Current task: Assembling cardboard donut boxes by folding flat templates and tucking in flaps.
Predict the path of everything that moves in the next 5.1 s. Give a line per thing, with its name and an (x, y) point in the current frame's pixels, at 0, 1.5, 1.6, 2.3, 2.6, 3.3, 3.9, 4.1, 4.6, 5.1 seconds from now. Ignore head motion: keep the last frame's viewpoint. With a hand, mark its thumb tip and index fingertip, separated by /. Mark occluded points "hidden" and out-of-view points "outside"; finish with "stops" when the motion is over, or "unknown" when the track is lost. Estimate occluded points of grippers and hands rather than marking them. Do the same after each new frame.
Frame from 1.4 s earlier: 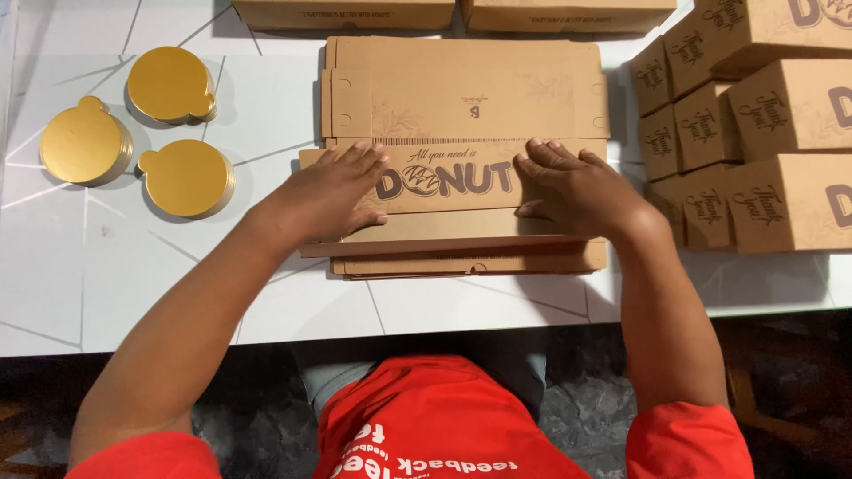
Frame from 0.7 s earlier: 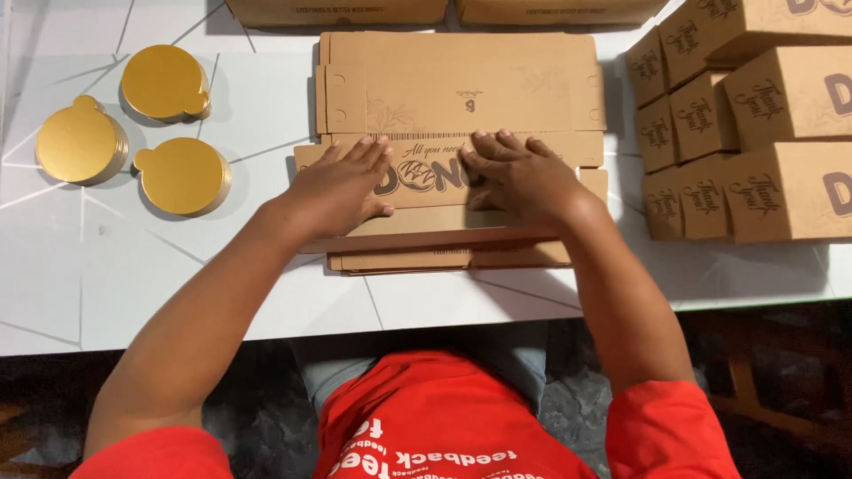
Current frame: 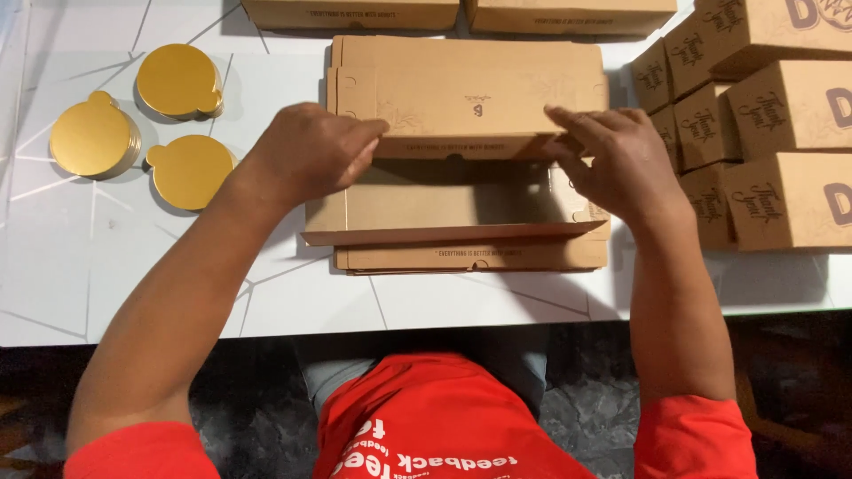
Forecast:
brown cardboard donut box template: (455, 184) (454, 147) (454, 142) (450, 149) (454, 146) (450, 175) (448, 154) (450, 164) (450, 151) (454, 154)
left hand: (371, 139)/(383, 121) (394, 136)/(363, 144) (396, 140)/(380, 131) (400, 190)/(375, 128) (368, 197)/(336, 110) (363, 272)/(346, 216) (332, 244)/(326, 222) (324, 258)/(347, 268) (320, 230)/(319, 202) (344, 255)/(335, 221)
right hand: (548, 151)/(549, 114) (506, 164)/(519, 121) (495, 159)/(505, 119) (506, 180)/(524, 127) (516, 199)/(536, 122) (545, 261)/(558, 220) (589, 238)/(587, 221) (591, 252)/(569, 255) (578, 231)/(590, 195) (592, 233)/(631, 200)

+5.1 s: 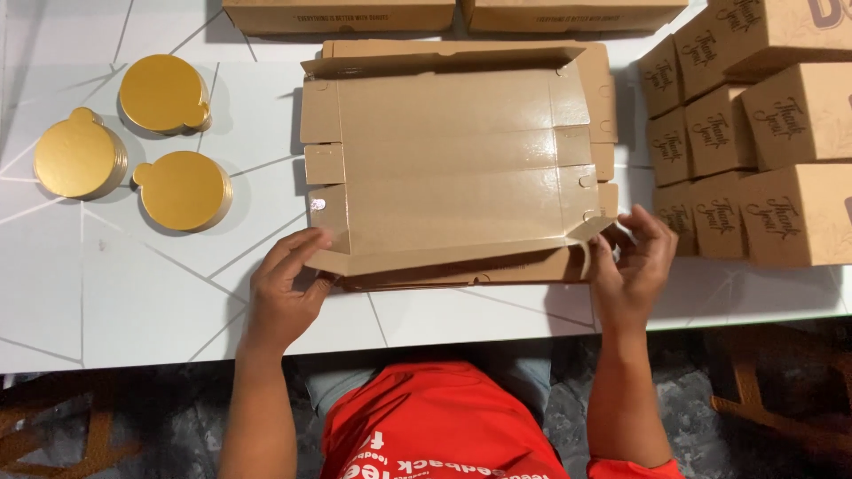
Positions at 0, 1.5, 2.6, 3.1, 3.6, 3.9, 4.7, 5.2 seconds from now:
left hand: (339, 270)/(327, 237) (495, 267)/(509, 200) (503, 270)/(516, 193) stops
right hand: (596, 239)/(637, 207) (511, 276)/(543, 229) (498, 280)/(541, 235) (477, 289)/(531, 240) (463, 295)/(525, 246) (461, 296)/(524, 245) (472, 289)/(524, 237) (482, 296)/(522, 242)

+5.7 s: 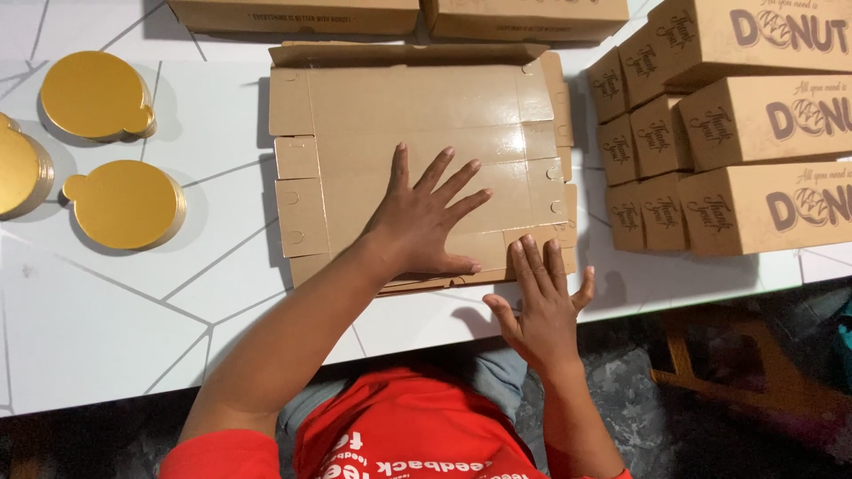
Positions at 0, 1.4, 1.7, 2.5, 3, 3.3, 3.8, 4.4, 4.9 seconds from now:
left hand: (481, 270)/(484, 196) (483, 270)/(484, 195) (483, 271)/(483, 196) (483, 268)/(486, 194) (484, 271)/(488, 195) (485, 270)/(487, 195) (481, 270)/(500, 203) (482, 266)/(499, 207) (480, 268)/(496, 210)
right hand: (481, 298)/(513, 245) (488, 283)/(515, 230) (493, 283)/(518, 234) (533, 231)/(568, 203) (525, 227)/(568, 206) (528, 235)/(532, 206) (515, 229)/(517, 195) (511, 212)/(511, 180) (516, 213)/(515, 182)

